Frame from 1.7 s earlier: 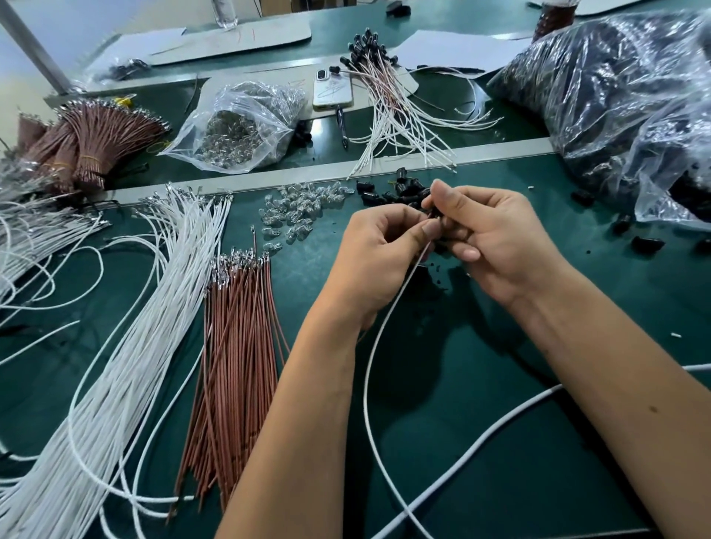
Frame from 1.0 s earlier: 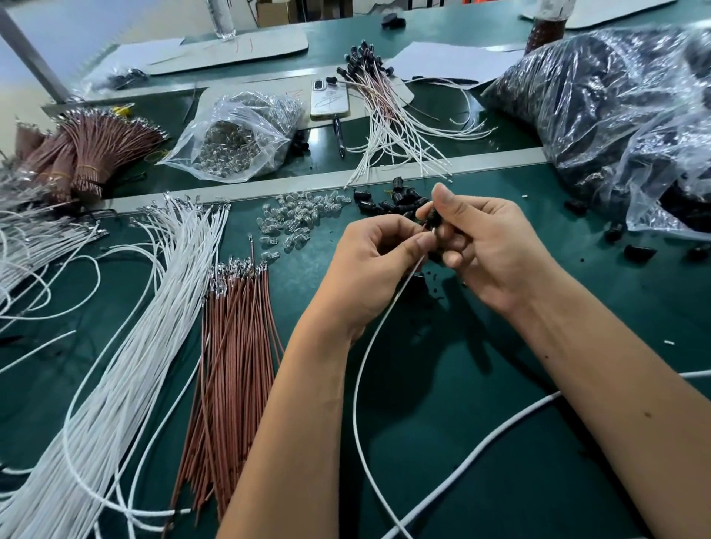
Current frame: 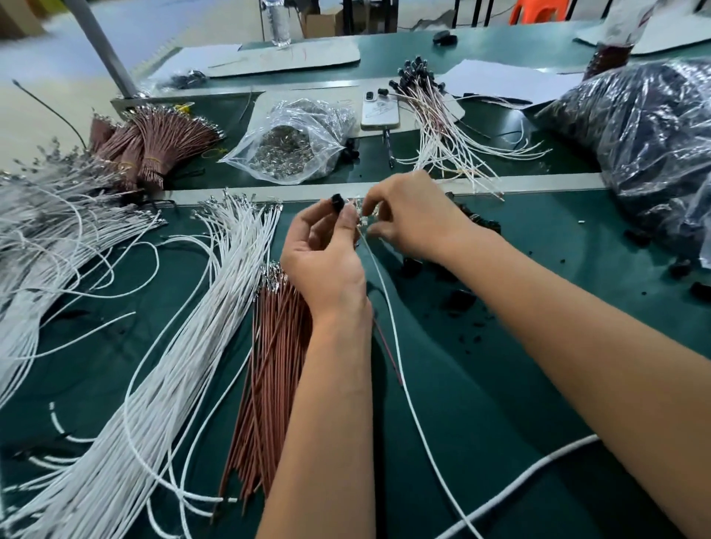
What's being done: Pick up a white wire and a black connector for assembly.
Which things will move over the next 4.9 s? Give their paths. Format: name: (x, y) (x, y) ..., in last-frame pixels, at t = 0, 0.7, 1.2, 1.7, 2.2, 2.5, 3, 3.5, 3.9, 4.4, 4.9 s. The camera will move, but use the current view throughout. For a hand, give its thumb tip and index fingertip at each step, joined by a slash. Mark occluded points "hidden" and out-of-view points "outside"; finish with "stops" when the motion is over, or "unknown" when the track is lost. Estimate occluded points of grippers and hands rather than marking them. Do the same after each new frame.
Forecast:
black socket connector: (338, 203) (415, 199) (442, 218) (456, 238) (457, 239) (460, 236) (460, 239) (459, 245) (462, 239) (461, 243) (449, 241)
thin white wire: (404, 383) (398, 376) (390, 384) (384, 453) (382, 473) (380, 474) (382, 477) (381, 484) (383, 478) (381, 488) (376, 486)
short brown wire: (384, 342) hidden hidden (334, 322) (329, 332) (325, 337) (328, 330) (325, 339) (329, 343) (323, 346) (312, 364)
small clear glass bulb: (364, 220) (421, 219) (473, 218) (468, 232) (465, 232) (470, 230) (469, 232) (464, 237) (471, 233) (470, 236) (502, 217)
left hand: (353, 212)/(340, 207) (424, 219)/(413, 197) (446, 239)/(443, 215) (449, 252)/(468, 225) (453, 252)/(455, 239) (455, 251)/(455, 237) (455, 253)/(455, 239) (454, 257)/(452, 243) (458, 253)/(458, 240) (461, 253)/(456, 241) (452, 250)/(448, 241)
right hand: (367, 226)/(365, 213) (412, 222)/(416, 228) (485, 215)/(480, 218) (479, 230)/(472, 227) (479, 234)/(474, 233) (480, 230)/(476, 228) (478, 233)/(478, 233) (474, 239)/(473, 243) (475, 231)/(476, 231) (471, 239)/(477, 248) (503, 220)/(505, 225)

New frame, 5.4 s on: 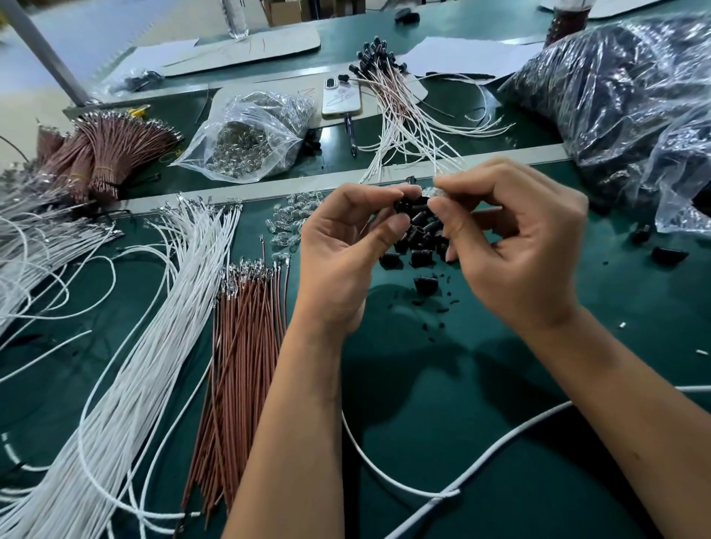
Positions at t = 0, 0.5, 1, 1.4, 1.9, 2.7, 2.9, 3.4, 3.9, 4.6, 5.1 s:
black socket connector: (404, 206) (406, 209) (411, 197) (419, 209) (425, 209) (425, 221) (427, 219) (431, 207) (441, 205) (435, 203) (433, 202)
thin white wire: (344, 420) (346, 418) (348, 467) (348, 443) (348, 460) (349, 489) (351, 490) (352, 480) (354, 465) (351, 435) (350, 434)
left hand: (408, 228)/(398, 207) (410, 229)/(400, 209) (414, 225)/(407, 204) (413, 231)/(396, 213) (414, 227)/(413, 218) (428, 243)/(413, 248) (430, 244)/(419, 248) (424, 231)/(409, 238) (430, 229)/(410, 234) (423, 223)/(420, 209) (421, 220)/(421, 206)
right hand: (441, 187)/(440, 187) (428, 198)/(431, 199) (468, 218)/(455, 203) (402, 217)/(410, 199) (405, 208)/(413, 195) (424, 202)/(426, 220) (428, 199)/(428, 219) (414, 213)/(422, 214) (429, 200)/(441, 199) (422, 197)/(430, 181) (422, 196)/(429, 178)

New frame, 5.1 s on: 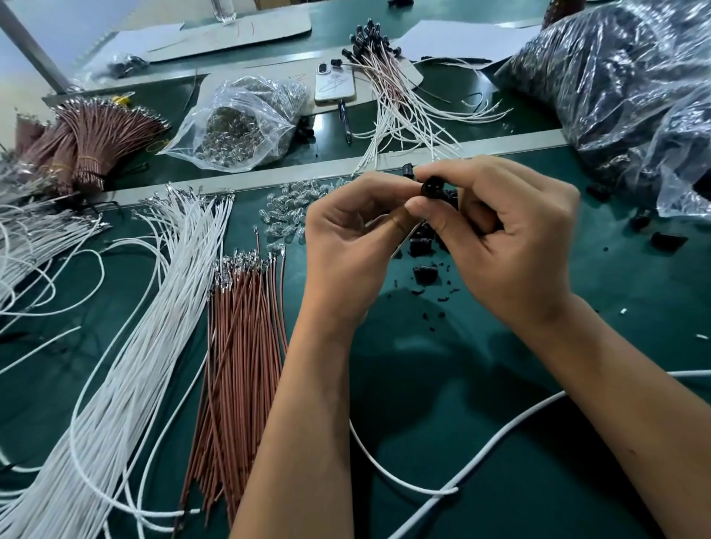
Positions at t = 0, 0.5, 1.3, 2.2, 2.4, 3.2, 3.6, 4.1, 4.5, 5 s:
black socket connector: (434, 188) (435, 188) (436, 207) (442, 199) (442, 196) (434, 190) (418, 180) (430, 192) (424, 192) (424, 195)
thin white wire: (352, 427) (352, 411) (358, 493) (366, 499) (363, 497) (362, 491) (357, 459) (355, 404) (353, 376) (358, 371)
small clear glass bulb: hidden hidden hidden hidden hidden hidden hidden (451, 184) (456, 154) (435, 178)
left hand: (422, 207)/(422, 192) (425, 203)/(427, 193) (425, 214)/(425, 226) (428, 216)/(432, 226) (428, 215)/(427, 227) (423, 204)/(423, 202) (413, 201)/(424, 185) (427, 215)/(440, 190) (422, 214)/(433, 190) (423, 215)/(428, 192)
right hand: (423, 181)/(430, 162) (419, 184)/(426, 170) (430, 179)/(463, 229) (443, 170)/(465, 218) (451, 163)/(472, 217) (453, 160)/(440, 217) (447, 194)/(442, 182) (449, 162)/(458, 174) (453, 164)/(452, 150) (441, 175)/(443, 176)

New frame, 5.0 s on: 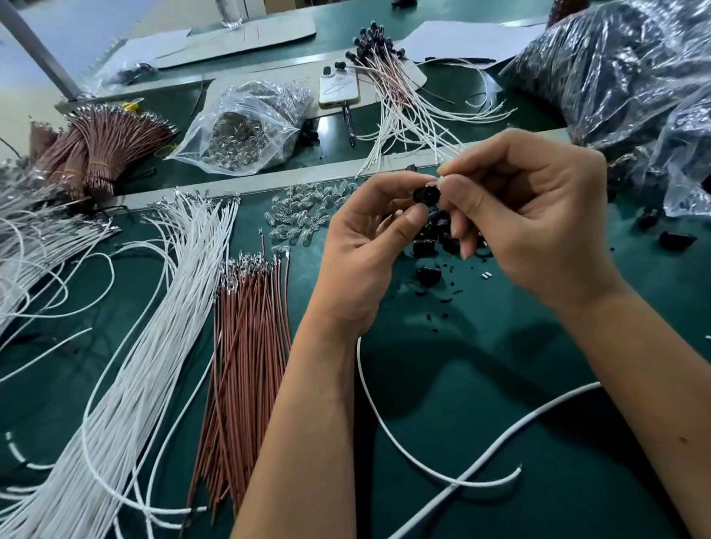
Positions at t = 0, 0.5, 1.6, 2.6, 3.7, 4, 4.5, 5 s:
black socket connector: (425, 197) (420, 205) (426, 217) (423, 207) (421, 203) (417, 194) stops
thin white wire: (361, 372) (362, 374) (361, 403) (361, 413) (357, 385) (373, 372) stops
short brown wire: hidden hidden hidden hidden hidden (364, 341) (382, 299) (381, 299)
small clear glass bulb: (437, 180) (432, 197) (437, 208) (434, 201) (428, 188) (453, 163) (430, 182) (427, 188)
left hand: (425, 217)/(430, 193) (418, 219)/(423, 199) (421, 232)/(425, 208) (417, 221)/(418, 208) (418, 220)/(419, 200) (417, 219)/(417, 195) (415, 215)/(414, 191) (418, 215)/(422, 191)
right hand: (442, 177)/(445, 177) (434, 197)/(442, 202) (437, 213)/(449, 219) (437, 196)/(429, 204) (433, 179)/(430, 189) (475, 150)/(461, 154) (445, 176)/(435, 173) (443, 176)/(436, 181)

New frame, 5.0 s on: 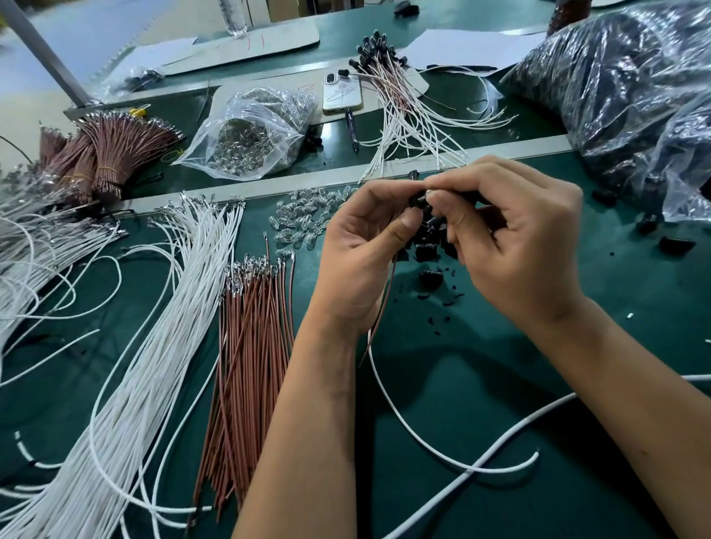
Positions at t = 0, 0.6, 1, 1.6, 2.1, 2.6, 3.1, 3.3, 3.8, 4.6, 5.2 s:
black socket connector: (419, 201) (424, 207) (422, 208) (431, 216) (429, 228) (429, 218) (436, 217) (430, 223) (424, 221) (433, 221) (428, 224)
thin white wire: (374, 372) (367, 395) (366, 411) (357, 433) (353, 443) (364, 446) (359, 461) (359, 464) (359, 465) (360, 468) (364, 476)
short brown wire: (383, 302) (367, 356) (368, 359) (365, 352) (363, 353) (368, 351) (373, 348) (364, 353) stops
small clear glass bulb: (429, 193) (433, 198) (429, 200) hidden hidden hidden hidden hidden (427, 211) hidden hidden
left hand: (420, 219)/(424, 196) (424, 222)/(426, 204) (420, 225)/(422, 201) (425, 231)/(424, 214) (424, 240)/(427, 227) (424, 230)/(425, 212) (434, 230)/(433, 218) (433, 236)/(431, 216) (428, 235)/(425, 220) (435, 235)/(433, 224) (432, 238)/(430, 229)
right hand: (445, 182)/(438, 187) (443, 185)/(438, 197) (439, 190)/(437, 202) (438, 200)/(452, 232) (433, 214)/(450, 236) (434, 204)/(455, 233) (439, 203)/(445, 224) (435, 208)/(452, 232) (431, 206)/(446, 236) (437, 200)/(456, 231) (431, 204)/(455, 235)

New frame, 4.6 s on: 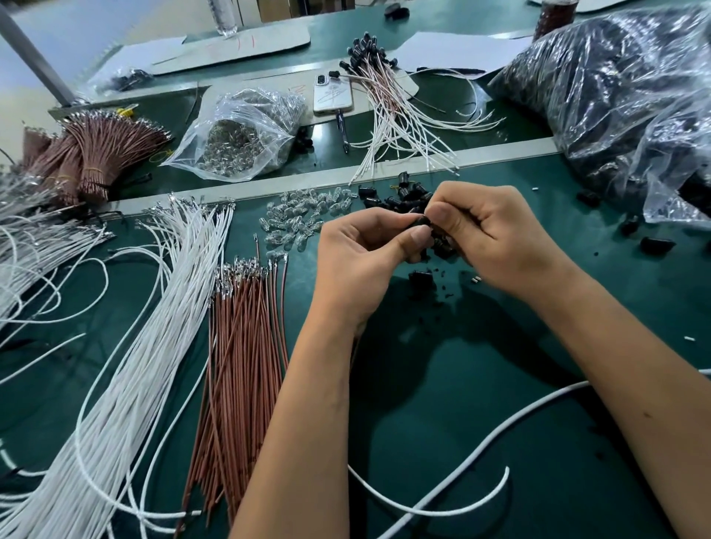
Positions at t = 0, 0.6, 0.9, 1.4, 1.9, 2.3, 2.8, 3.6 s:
black socket connector: (422, 222) (418, 226) (414, 231) (418, 226) (423, 227) (419, 229) (422, 223) (435, 148)
thin white wire: (351, 469) (355, 476) (354, 476) (354, 475) (348, 472) (352, 477) (356, 476) (377, 392)
short brown wire: (355, 350) (356, 351) (356, 352) (356, 353) (356, 351) hidden hidden (432, 282)
left hand: (424, 237)/(422, 225) (422, 240)/(420, 231) (423, 244)/(418, 232) (422, 241)/(413, 234) (420, 239)/(420, 237) (421, 242)/(415, 236) (428, 238)/(414, 228) (416, 205)/(418, 212)
right hand: (426, 201)/(445, 232) (420, 206)/(444, 236) (419, 209)/(440, 239) (423, 208)/(434, 237) (423, 211)/(440, 233) (419, 211)/(443, 238) (430, 195)/(442, 229) (432, 129)/(439, 151)

